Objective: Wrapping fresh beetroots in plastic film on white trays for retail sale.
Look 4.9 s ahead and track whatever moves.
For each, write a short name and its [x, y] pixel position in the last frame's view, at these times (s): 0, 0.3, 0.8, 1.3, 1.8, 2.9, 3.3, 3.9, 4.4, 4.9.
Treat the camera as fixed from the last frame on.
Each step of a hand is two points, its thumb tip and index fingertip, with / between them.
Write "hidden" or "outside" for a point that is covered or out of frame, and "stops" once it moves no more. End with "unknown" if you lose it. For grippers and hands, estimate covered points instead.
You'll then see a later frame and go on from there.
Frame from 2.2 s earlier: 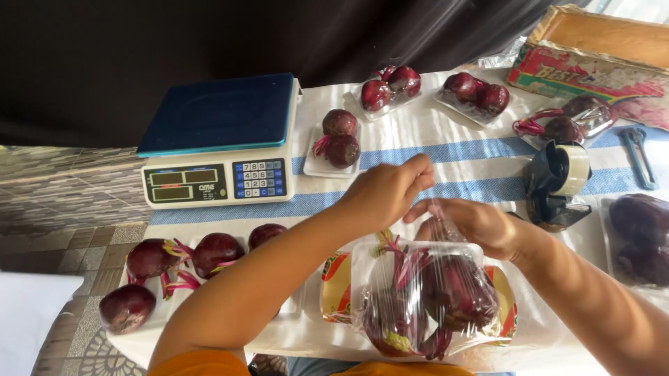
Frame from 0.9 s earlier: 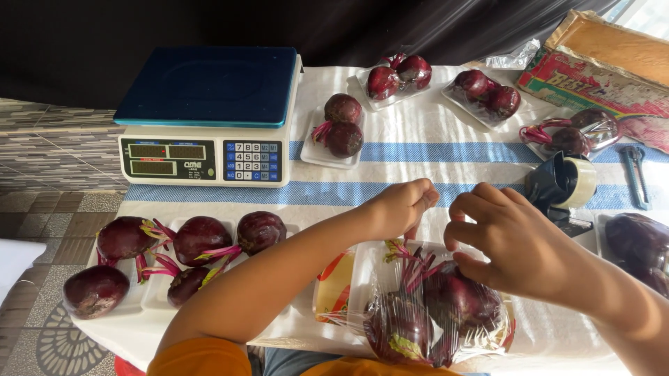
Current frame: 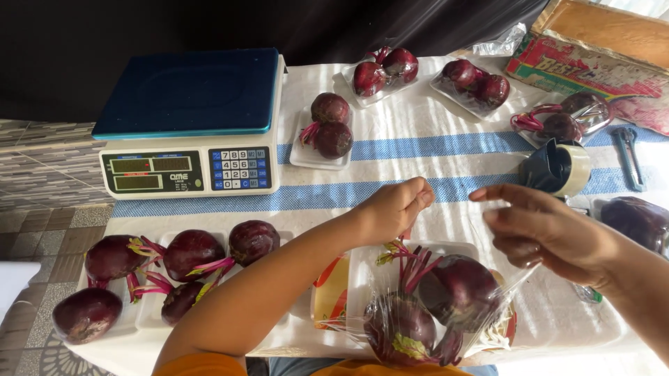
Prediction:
white tray of two large beetroots in plastic film: [429, 303] [426, 300] [430, 306] [429, 302] [427, 302] [415, 304] [416, 319] [420, 324] [425, 323] [435, 314]
left hand: [428, 196]/[425, 209] [426, 193]/[421, 208] [391, 270]/[380, 243] [328, 245]/[324, 244] [367, 206]/[358, 221] [354, 220]/[360, 227] [354, 258]/[351, 270] [354, 292]/[349, 284] [352, 304]/[389, 288] [359, 264]/[394, 265]
right hand: [492, 221]/[472, 203] [459, 222]/[447, 238] [457, 227]/[459, 255] [460, 227]/[449, 250] [458, 230]/[476, 262] [452, 240]/[456, 261] [439, 267]/[447, 268] [479, 304]/[468, 288] [501, 287]/[458, 296] [497, 275]/[467, 300]

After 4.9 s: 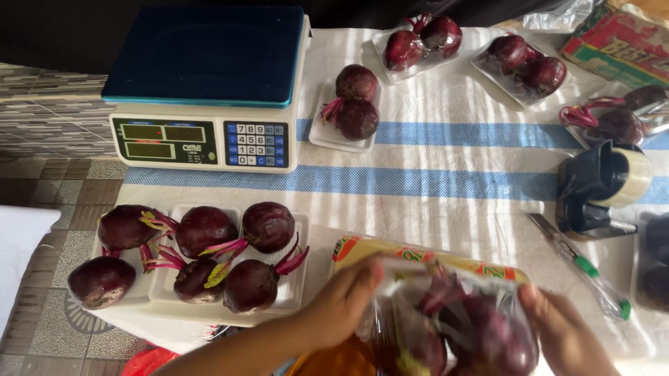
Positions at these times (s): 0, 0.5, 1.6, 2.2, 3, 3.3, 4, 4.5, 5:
white tray of two large beetroots in plastic film: [452, 322] [483, 275] [414, 332] [416, 335] [420, 357] [429, 358] [445, 357] [426, 372] [421, 370]
yellow Bliss cling film roll: [429, 263] [429, 263] [429, 263] [429, 263] [429, 263] [429, 263] [429, 263] [429, 263] [454, 235]
clear and green utility knife: [581, 265] [581, 265] [581, 265] [581, 265] [581, 265] [581, 265] [581, 265] [573, 254] [544, 243]
left hand: [378, 268]/[414, 267] [386, 195]/[387, 239] [364, 280]/[346, 322] [379, 279]/[413, 314] [399, 270]/[435, 302] [391, 288]/[429, 300] [402, 294]/[439, 295] [394, 300]/[434, 308] [384, 302]/[425, 302]
right hand: [523, 285]/[484, 305] [563, 216]/[499, 237] [470, 321]/[461, 314] [471, 357]/[472, 315] [483, 361]/[470, 324] [532, 324]/[496, 347] [506, 269]/[460, 264] [581, 283]/[596, 252] [514, 248]/[518, 263]

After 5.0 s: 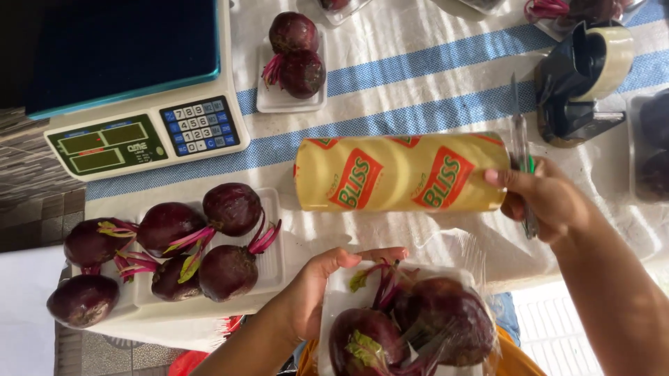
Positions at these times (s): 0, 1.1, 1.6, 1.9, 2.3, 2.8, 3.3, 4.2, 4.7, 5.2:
white tray of two large beetroots in plastic film: [408, 324] [412, 309] [400, 307] [406, 313] [400, 313] [415, 356] [392, 341] [423, 363] [422, 374] outside
yellow Bliss cling film roll: [402, 173] [401, 199] stops
clear and green utility knife: [524, 162] [518, 214] outside [501, 280] [391, 249] [342, 267] [411, 234] stops
left hand: [357, 263]/[404, 254] [363, 265]/[403, 254] [352, 260]/[399, 250] [354, 263]/[400, 261] [343, 266]/[378, 276] [335, 311]/[407, 314] [314, 310]/[371, 288] [363, 308]/[399, 304] [329, 335]/[363, 318] outside/[440, 329]
right hand: [492, 176]/[501, 190] [512, 234]/[475, 216] [591, 259]/[572, 251] [506, 295]/[494, 266] [410, 305]/[399, 270] [343, 269]/[332, 261] [450, 251]/[397, 289] [459, 296]/[422, 298] [458, 311]/[433, 336] [432, 295]/[396, 307]

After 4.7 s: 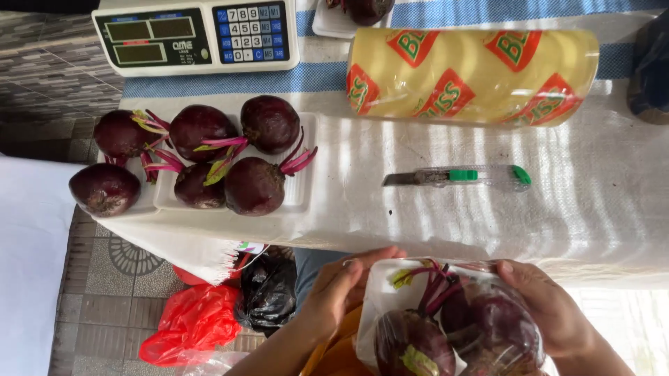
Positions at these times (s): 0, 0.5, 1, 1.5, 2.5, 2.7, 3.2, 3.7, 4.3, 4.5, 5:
white tray of two large beetroots in plastic film: [447, 322] [443, 317] [436, 243] [446, 263] [447, 280] [439, 284] [436, 282] [442, 288] [435, 285] [446, 285] [438, 314]
left hand: [355, 262]/[392, 256] [460, 298]/[478, 279] [393, 247]/[440, 205] [423, 292]/[433, 232] [433, 304]/[440, 243] [415, 307]/[429, 246] [416, 303]/[430, 241] [428, 314]/[439, 249] [415, 307]/[426, 243] [424, 310]/[432, 244] [433, 273]/[432, 246]
right hand: [499, 268]/[462, 291] [479, 240]/[430, 253] [554, 217]/[512, 200] [515, 217]/[496, 224] [467, 176]/[471, 193] [506, 220]/[494, 236] [512, 266]/[516, 277] [480, 258]/[502, 280] [487, 216]/[489, 217] [464, 195]/[466, 205] [433, 217]/[439, 240]

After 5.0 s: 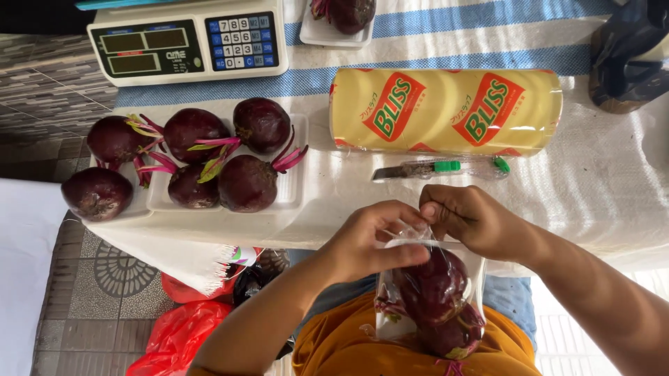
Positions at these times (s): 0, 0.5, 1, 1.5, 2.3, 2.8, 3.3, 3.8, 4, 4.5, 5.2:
white tray of two large beetroots in plastic film: [431, 295] [429, 289] [427, 297] [429, 294] [430, 307] [424, 312] [422, 305] [381, 283] [353, 250] [459, 180] [444, 200]
left hand: [424, 253]/[421, 229] [403, 204]/[407, 226] [399, 211]/[402, 235] [398, 207]/[406, 233] [391, 224]/[389, 242] [401, 265]/[392, 277] [374, 258]/[374, 238] [369, 296]/[367, 220] [309, 257]/[297, 199] [440, 237]/[396, 181] [403, 155]/[412, 161]
right hand: [420, 203]/[428, 226] [429, 222]/[439, 232] [450, 254]/[473, 268] [435, 205]/[439, 207] [428, 223]/[439, 242] [409, 254]/[417, 265] [426, 273]/[391, 265] [423, 241]/[383, 276] [463, 194]/[391, 232] [569, 127]/[508, 134] [524, 146]/[480, 149]

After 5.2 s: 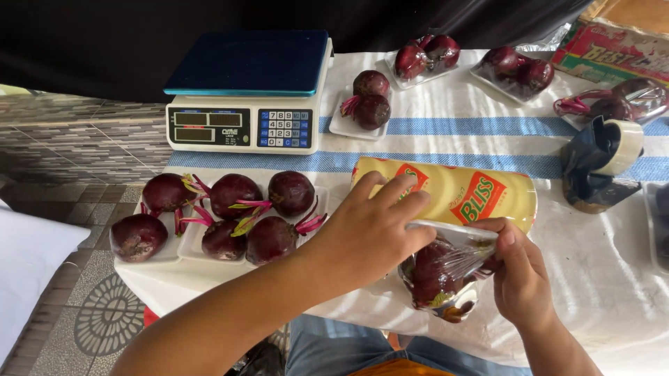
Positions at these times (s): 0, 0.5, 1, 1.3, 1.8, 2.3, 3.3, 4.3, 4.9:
white tray of two large beetroots in plastic film: [444, 269] [445, 273] [450, 273] [450, 275] [455, 277] [465, 277] [461, 276] [470, 280] [463, 283]
left hand: [411, 229]/[418, 234] [442, 239]/[437, 246] [438, 218]/[435, 234] [436, 219]/[431, 235] [438, 227]/[433, 241] [458, 226]/[453, 240] [474, 229]/[450, 233] [492, 207]/[479, 219] [472, 196]/[464, 206]
right hand: [507, 231]/[473, 231] [500, 231]/[464, 234] [477, 250]/[472, 254] [477, 242]/[471, 249] [497, 229]/[479, 225] [507, 204]/[507, 209] [497, 203]/[487, 215] [507, 200]/[504, 208] [486, 204]/[470, 208]

